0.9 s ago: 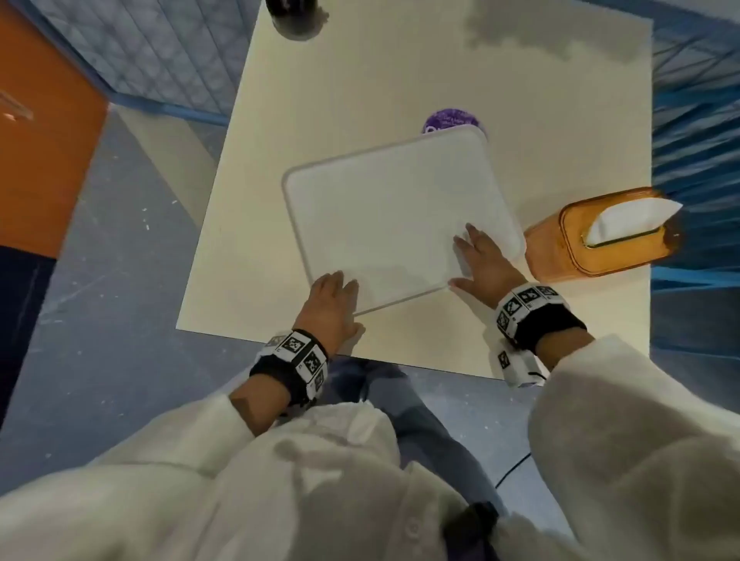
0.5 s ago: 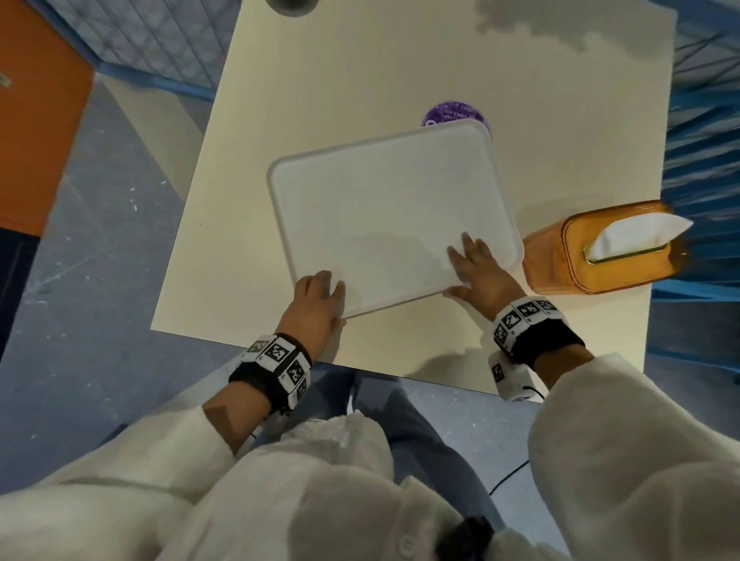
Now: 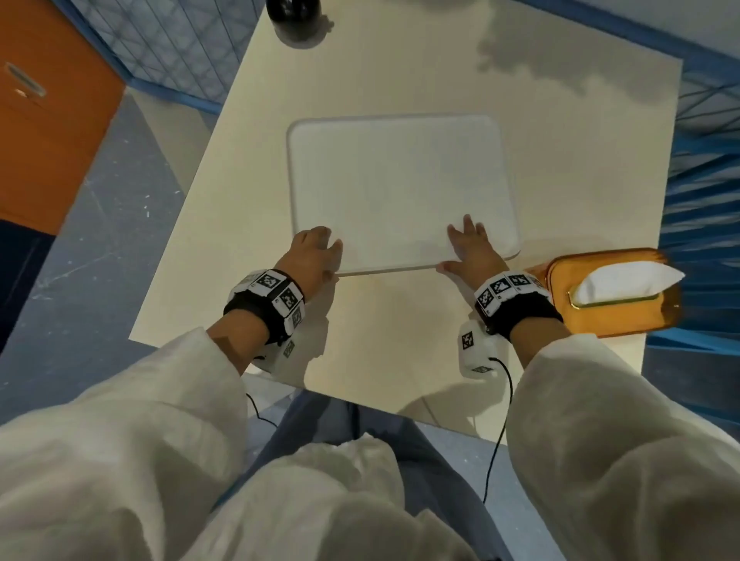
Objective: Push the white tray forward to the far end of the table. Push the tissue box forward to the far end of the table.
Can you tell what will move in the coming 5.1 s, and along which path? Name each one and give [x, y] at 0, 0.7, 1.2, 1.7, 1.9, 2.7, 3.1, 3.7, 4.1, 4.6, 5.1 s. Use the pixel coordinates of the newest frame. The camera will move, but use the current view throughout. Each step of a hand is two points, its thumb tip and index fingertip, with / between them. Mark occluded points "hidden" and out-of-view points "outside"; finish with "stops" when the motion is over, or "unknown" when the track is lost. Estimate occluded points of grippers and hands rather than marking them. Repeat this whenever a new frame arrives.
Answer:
white rectangular tray: [401, 192] [426, 110] [440, 74] [460, 66] stops
orange tissue box: [609, 294] [609, 294] [609, 294] [609, 294] [609, 294] [609, 294] [609, 294] [593, 291] [595, 276] [648, 141] [642, 112]
left hand: [327, 271]/[337, 240] [360, 176]/[367, 149] [375, 137]/[380, 114] [394, 84]/[384, 80] [395, 82]/[385, 73] [384, 107]/[402, 98] [447, 281]/[469, 273] [604, 331]/[535, 272] [614, 316]/[555, 256] [654, 166]/[606, 118] [646, 124]/[605, 86]
right hand: [440, 266]/[454, 226] [452, 182]/[480, 140] [462, 147]/[488, 110] [458, 136]/[491, 110] [456, 134]/[491, 110] [476, 133]/[479, 128] [586, 249]/[572, 241] [673, 295]/[686, 277] [666, 281]/[666, 271] [721, 134]/[715, 134] [711, 104]/[715, 98]

